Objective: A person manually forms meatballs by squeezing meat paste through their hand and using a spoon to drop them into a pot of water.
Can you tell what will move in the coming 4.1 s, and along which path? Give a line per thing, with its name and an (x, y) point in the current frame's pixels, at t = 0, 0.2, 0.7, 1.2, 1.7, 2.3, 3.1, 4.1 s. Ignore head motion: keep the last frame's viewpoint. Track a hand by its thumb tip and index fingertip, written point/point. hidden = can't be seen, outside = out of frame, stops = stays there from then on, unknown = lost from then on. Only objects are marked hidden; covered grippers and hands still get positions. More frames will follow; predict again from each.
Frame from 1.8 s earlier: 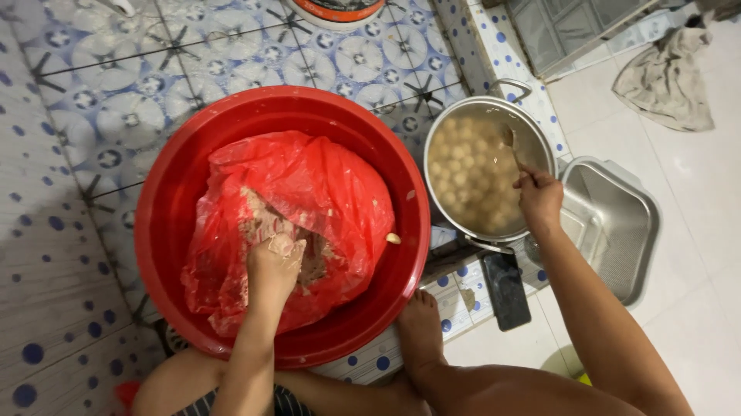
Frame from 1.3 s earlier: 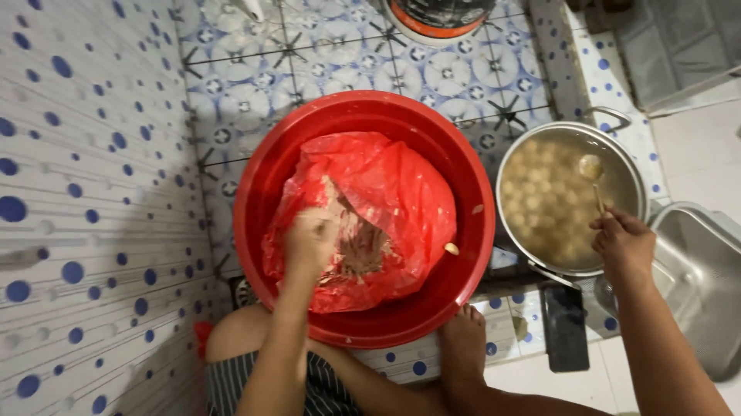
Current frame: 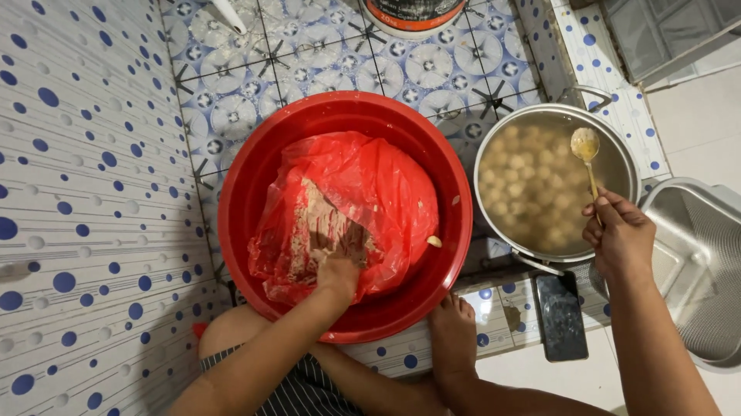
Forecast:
gold spoon: (591, 169) (594, 172) (601, 175) (604, 183) (601, 182) (587, 185) (534, 184) (525, 184)
handful of meat paste: hidden hidden hidden hidden (337, 269) (286, 240) (329, 245) (314, 244)
left hand: (341, 281)/(340, 267) (351, 262)/(354, 267) (327, 275)/(333, 252) (329, 290)/(321, 271) (341, 282)/(339, 270) (281, 236)/(280, 209) (344, 230)/(329, 224) (336, 236)/(322, 241)
right hand: (598, 198)/(595, 193) (602, 199)/(597, 192) (608, 203)/(603, 198) (613, 212)/(608, 203) (610, 210)/(604, 201) (597, 214)/(591, 205) (550, 214)/(542, 207) (543, 216)/(535, 211)

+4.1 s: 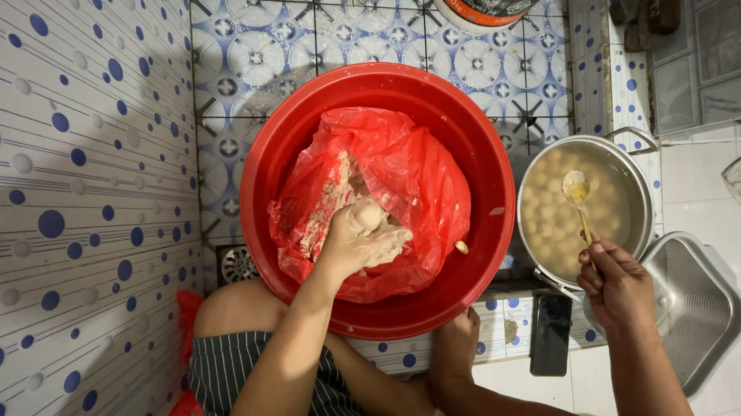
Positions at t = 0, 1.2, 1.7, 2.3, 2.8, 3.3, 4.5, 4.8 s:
gold spoon: (582, 214) (583, 215) (580, 214) (534, 214) (485, 231) (448, 237) (484, 233) (575, 223)
handful of meat paste: (376, 233) (375, 230) (376, 232) (381, 218) (383, 230) (387, 230) hidden hidden
meatball: hidden hidden hidden hidden (379, 225) (398, 217) (464, 207) (566, 197)
left hand: (404, 230)/(385, 231) (392, 227)/(383, 238) (405, 234)/(391, 237) (411, 234)/(406, 216) (416, 238)/(400, 238) (424, 243)/(406, 231) (392, 225)/(385, 226) (382, 229)/(376, 223)
right hand: (593, 248)/(587, 242) (593, 249)/(587, 241) (592, 249)/(584, 240) (554, 253)/(545, 239) (518, 265)/(504, 248) (490, 283)/(478, 252) (513, 263)/(501, 253) (585, 251)/(579, 243)

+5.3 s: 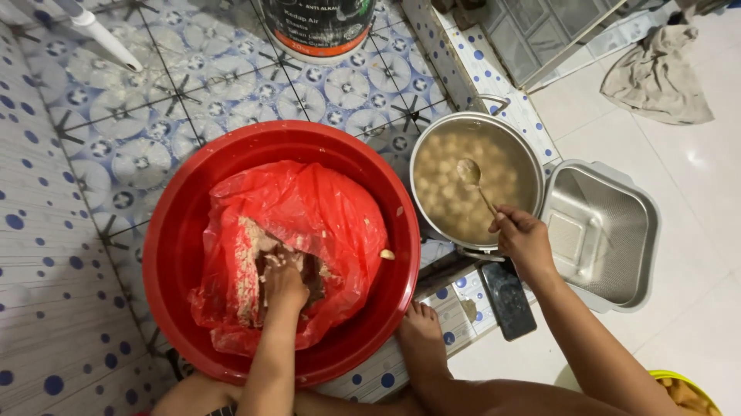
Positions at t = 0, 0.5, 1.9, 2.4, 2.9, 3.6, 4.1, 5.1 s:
gold spoon: (482, 193) (416, 246) outside (356, 297) (344, 287) (359, 291) (364, 315) (371, 246)
handful of meat paste: hidden hidden outside (292, 348) (285, 344) (299, 340) (298, 359) (294, 330)
left hand: (306, 290)/(289, 262) (303, 266)/(303, 264) outside/(361, 391) (298, 317)/(296, 301) (268, 321)/(294, 324) (298, 313)/(292, 306) (294, 375)/(290, 328) (315, 312)/(290, 285)
right hand: (498, 216)/(494, 209) (453, 270)/(440, 260) outside unknown

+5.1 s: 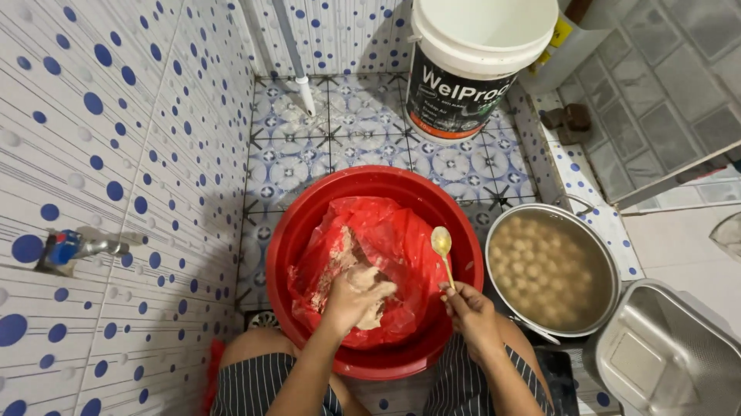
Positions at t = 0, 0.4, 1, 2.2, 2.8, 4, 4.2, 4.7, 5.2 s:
gold spoon: (446, 261) (443, 263) (441, 267) (438, 266) (424, 269) (403, 299) (481, 267) (541, 243) (440, 300)
handful of meat paste: (369, 300) (368, 306) (356, 296) (365, 292) (363, 291) hidden hidden (370, 296) (386, 287)
meatball: hidden hidden hidden hidden hidden (383, 283) (466, 247) hidden hidden
left hand: (390, 291)/(377, 269) (385, 287)/(381, 280) (349, 259)/(363, 280) (391, 283)/(379, 273) (389, 284)/(381, 275) (377, 287)/(370, 283) (374, 293)/(366, 296) (384, 292)/(368, 297) (400, 265)/(377, 265)
right hand: (448, 289)/(439, 290) (446, 289)/(437, 292) (442, 293)/(436, 290) (442, 292)/(432, 293) (440, 305)/(438, 286) (430, 314)/(421, 314) (497, 289)/(489, 285) (553, 264)/(547, 257) (466, 323)/(450, 312)

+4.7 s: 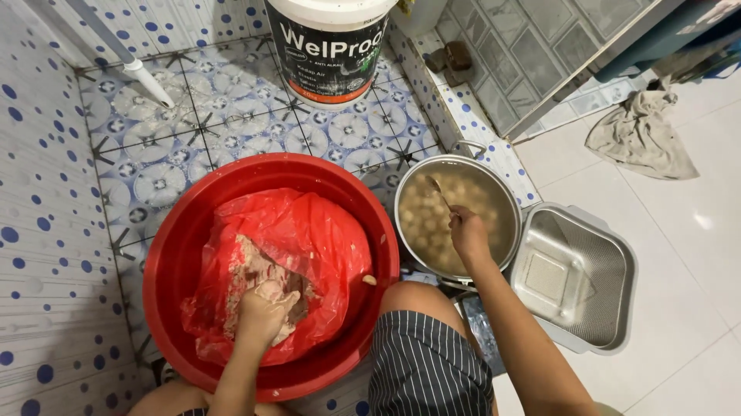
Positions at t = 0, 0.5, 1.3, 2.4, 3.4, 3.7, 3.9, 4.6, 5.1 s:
gold spoon: (442, 196) (345, 296) (396, 274) (519, 260) (511, 239) (511, 236) (513, 233) (514, 224) (513, 218)
metal pot of meatballs: (457, 217) (457, 217) (457, 217) (457, 217) (455, 216) (453, 212) (452, 211) (450, 209) (448, 206)
handful of meat paste: (278, 306) (278, 304) (261, 311) (279, 326) (277, 326) (280, 321) stops
left hand: (294, 296)/(276, 309) (288, 274)/(261, 283) (254, 295)/(263, 287) (275, 301)/(275, 317) (276, 302)/(277, 309) (278, 298)/(279, 303) (276, 298)/(280, 299) (278, 297)/(279, 306) (280, 300)/(283, 301)
right hand: (456, 215)/(451, 209) (375, 311)/(358, 304) (416, 303)/(410, 299) (519, 282)/(509, 289) (487, 268)/(489, 262) (489, 263)/(491, 262) (490, 260)/(492, 254) (492, 252)/(494, 244) (493, 246)/(494, 240)

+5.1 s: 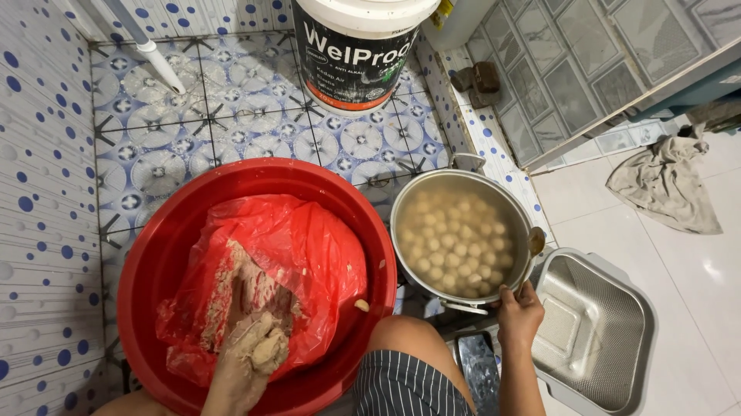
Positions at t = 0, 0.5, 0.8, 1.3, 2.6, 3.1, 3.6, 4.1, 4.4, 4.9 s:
gold spoon: (530, 260) (531, 259) (530, 259) (531, 257) (523, 283) (449, 304) (338, 336) (333, 335) (326, 336) (322, 340)
metal pot of meatballs: (461, 237) (461, 237) (461, 237) (460, 235) (466, 247) (469, 254) stops
handful of meat paste: (264, 343) (265, 343) (265, 342) (266, 342) (269, 346) (265, 367) (254, 351) (244, 357) (247, 349) (241, 358)
left hand: (266, 320)/(270, 322) (268, 319)/(270, 322) (268, 319)/(270, 320) (269, 318)/(272, 319) (275, 328)/(270, 326) (281, 351)/(254, 371) (271, 325)/(265, 317) (272, 331)/(256, 346) (237, 315)/(255, 335) (267, 338)/(246, 345)
right hand: (504, 287)/(506, 281) (505, 288)/(506, 284) (504, 286)/(506, 278) (504, 285)/(506, 282) (508, 305)/(514, 296) (459, 339)/(455, 328) (343, 370)/(331, 376) (338, 368)/(327, 372) (333, 370)/(321, 377) (332, 373)/(317, 379)

